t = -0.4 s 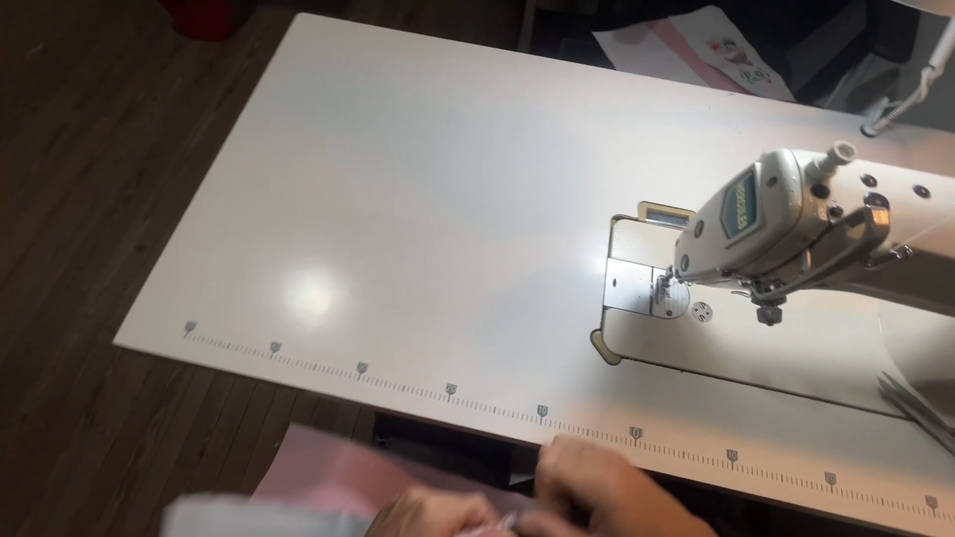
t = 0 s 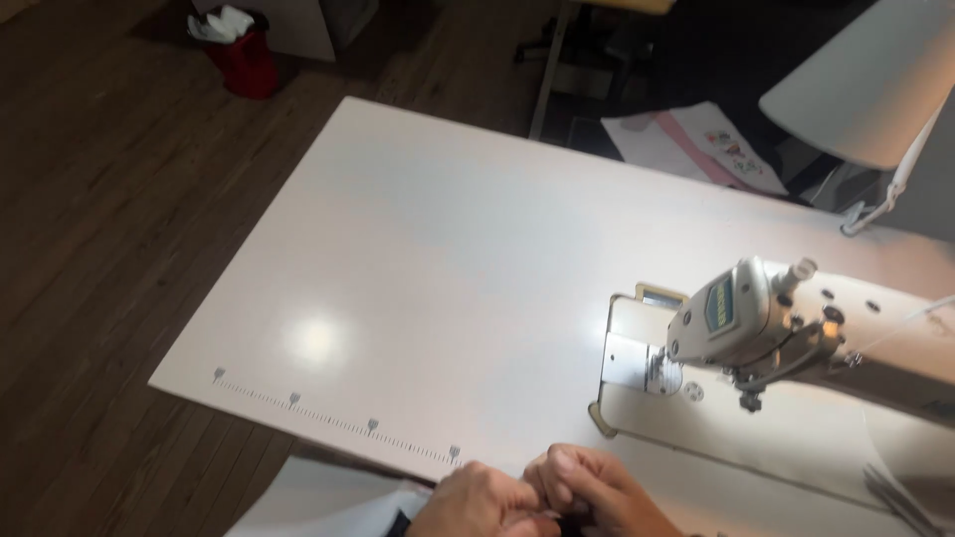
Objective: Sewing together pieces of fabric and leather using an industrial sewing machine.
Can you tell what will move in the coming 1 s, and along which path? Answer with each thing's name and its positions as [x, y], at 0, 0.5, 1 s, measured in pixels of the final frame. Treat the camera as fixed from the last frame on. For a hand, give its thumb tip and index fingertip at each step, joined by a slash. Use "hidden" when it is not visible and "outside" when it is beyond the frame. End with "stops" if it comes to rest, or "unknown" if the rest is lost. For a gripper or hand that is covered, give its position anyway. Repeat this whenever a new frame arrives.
pink, white and black fabric-and-leather piece: [328, 504] [296, 453] [509, 395]
left hand: [545, 522]/[540, 523] [429, 505]/[390, 525] [545, 304]/[519, 295]
right hand: [560, 454]/[569, 496] [581, 444]/[584, 413] [621, 453]/[624, 444]

